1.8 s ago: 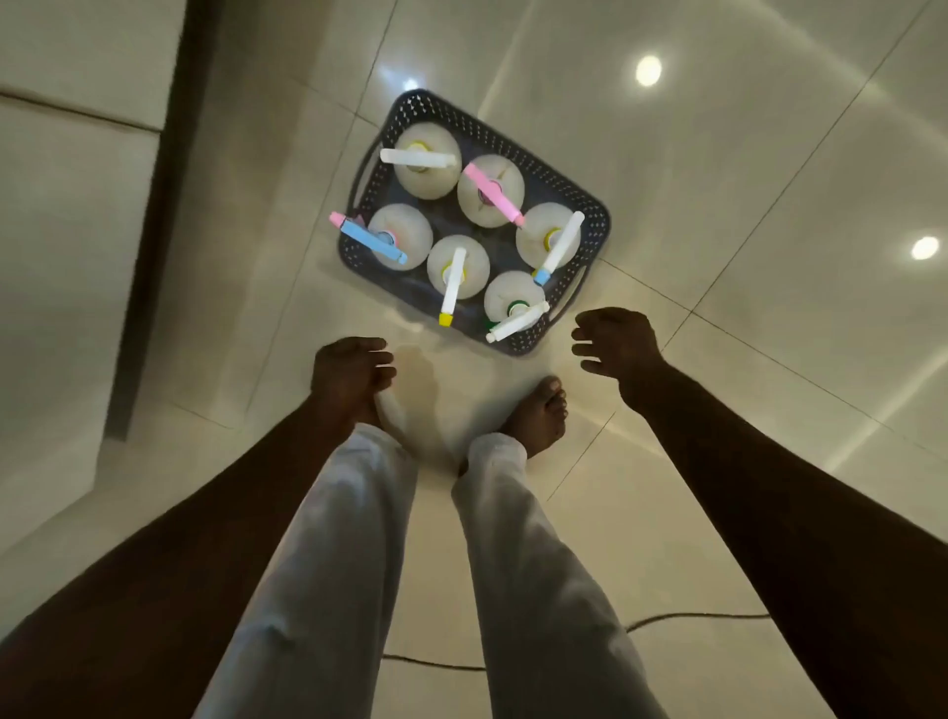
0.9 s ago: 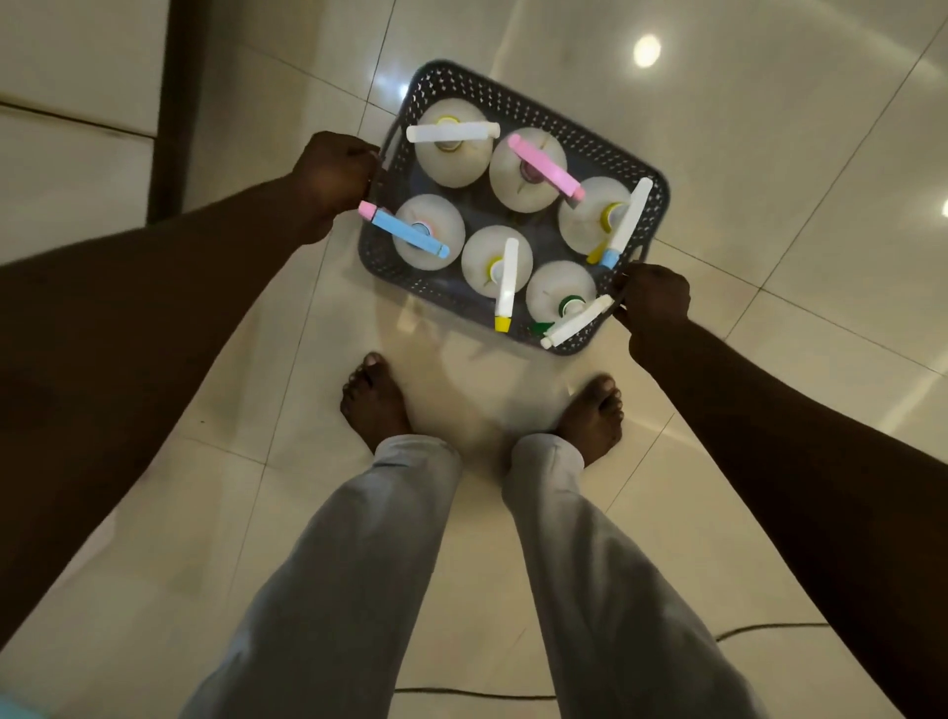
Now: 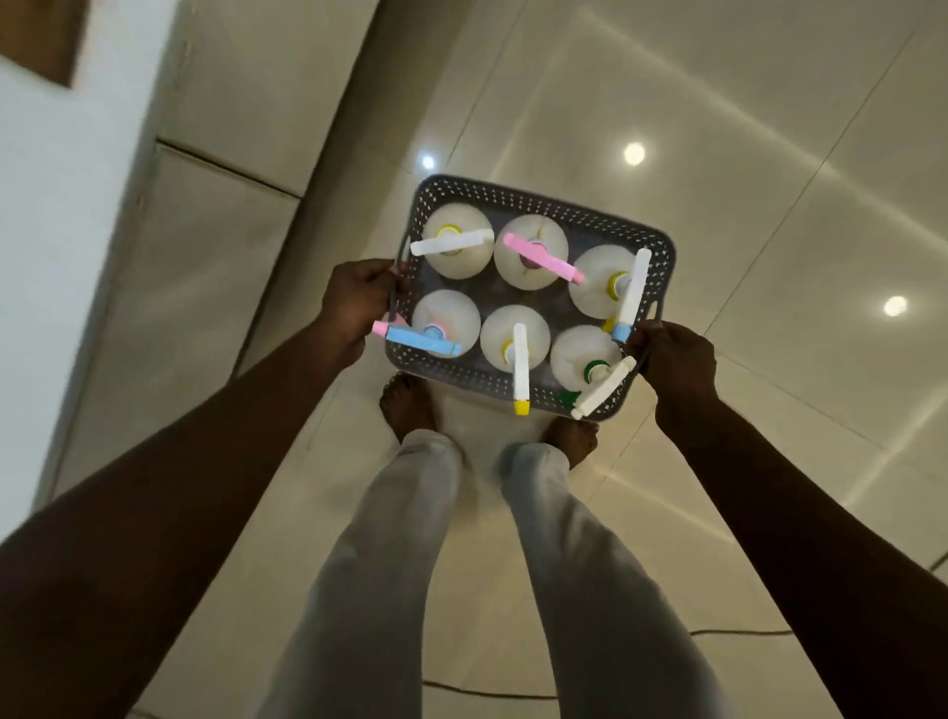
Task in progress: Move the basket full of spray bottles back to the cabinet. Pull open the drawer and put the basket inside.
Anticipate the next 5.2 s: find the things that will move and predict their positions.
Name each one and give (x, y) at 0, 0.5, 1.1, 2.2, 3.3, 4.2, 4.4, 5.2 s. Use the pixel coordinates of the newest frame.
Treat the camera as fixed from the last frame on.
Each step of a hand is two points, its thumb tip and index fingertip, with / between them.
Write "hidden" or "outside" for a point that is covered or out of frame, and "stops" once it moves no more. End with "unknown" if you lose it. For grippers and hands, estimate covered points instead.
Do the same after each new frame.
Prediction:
gray basket of spray bottles: (527, 298) (456, 433) outside outside outside outside stops
white cabinet drawer: (170, 304) (170, 304) (170, 304) hidden hidden hidden hidden (41, 457)
left hand: (393, 280)/(408, 278) (195, 484)/(223, 470) outside outside outside outside outside outside
right hand: (652, 336)/(634, 332) (746, 373)/(712, 390) (134, 349)/(30, 448) outside outside outside/(35, 256) (79, 249)/(129, 231) (120, 191)/(96, 191)

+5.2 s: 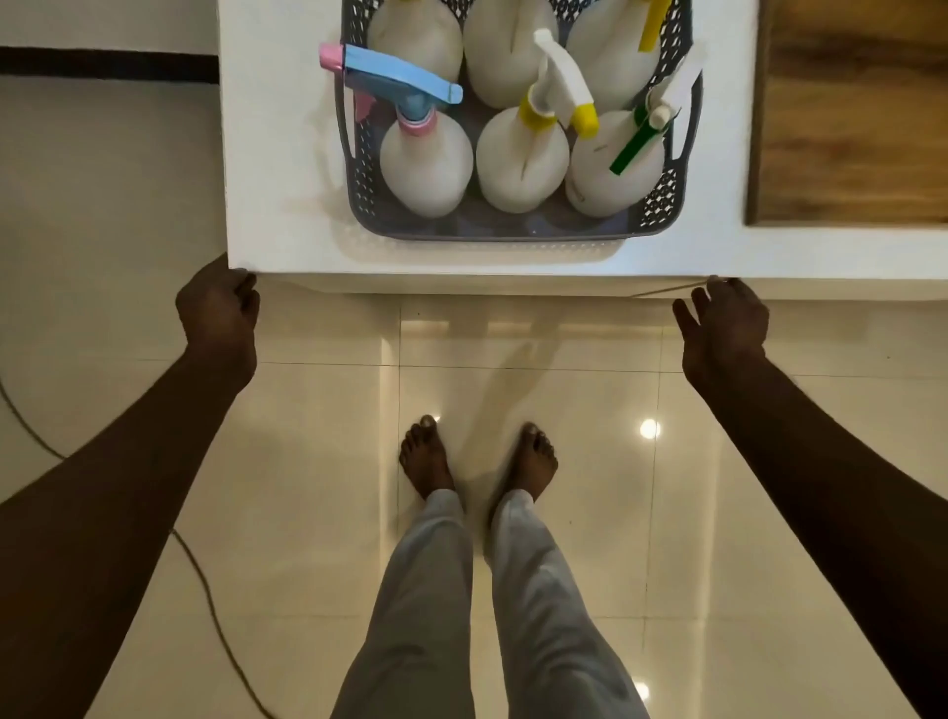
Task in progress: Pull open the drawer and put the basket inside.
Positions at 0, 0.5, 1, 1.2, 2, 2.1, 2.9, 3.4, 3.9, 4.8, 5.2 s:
gray basket of spray bottles: (515, 107) (515, 107) (515, 107) (515, 107) (515, 107) (515, 107) (516, 104) (511, 193) (497, 402) (483, 385) (479, 382)
white cabinet drawer: (474, 285) (485, 307) (490, 371) (490, 392) (493, 416) stops
left hand: (248, 276)/(248, 254) (248, 307)/(250, 303) (254, 441)/(247, 430) (256, 478)/(247, 465) (203, 460)/(187, 444) (171, 362)/(159, 335) (343, 98)/(351, 84) (319, 165)/(327, 156) (311, 394)/(325, 374) (374, 387)/(378, 378) (381, 383)/(381, 376)
right hand: (706, 287)/(708, 280) (703, 319)/(698, 321) (704, 432)/(711, 432) (704, 467)/(710, 469) (739, 454)/(729, 492) (761, 376)/(746, 396) (700, 91)/(694, 93) (709, 183)/(699, 181) (685, 393)/(670, 379) (593, 386)/(589, 379) (584, 384)/(581, 377)

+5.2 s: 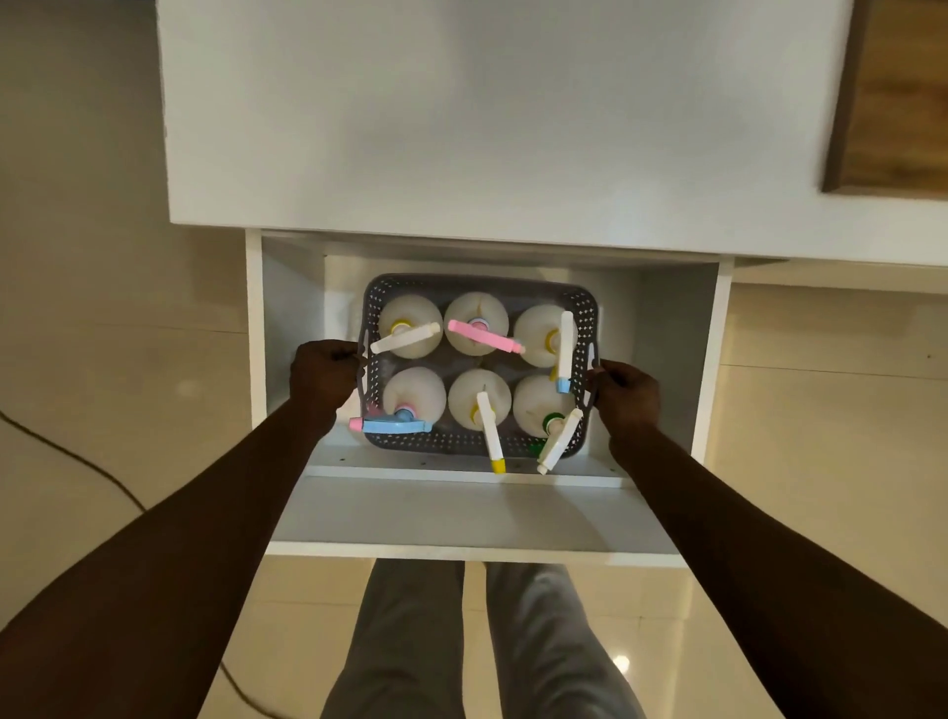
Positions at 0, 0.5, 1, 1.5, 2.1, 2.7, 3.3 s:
white cabinet drawer: (480, 411) (480, 411) (480, 411) (479, 406) (481, 367) (484, 295) (471, 243)
left hand: (365, 363)/(365, 355) (365, 356)/(365, 349) (294, 419)/(291, 387) (230, 547)/(218, 528) (221, 463)/(212, 448) (193, 302)/(212, 308) (113, 194)/(203, 212)
right hand: (600, 374)/(596, 366) (594, 368)/(592, 358) (632, 427)/(636, 400) (697, 547)/(725, 537) (706, 466)/(734, 462) (760, 320)/(734, 329) (755, 221)/(751, 233)

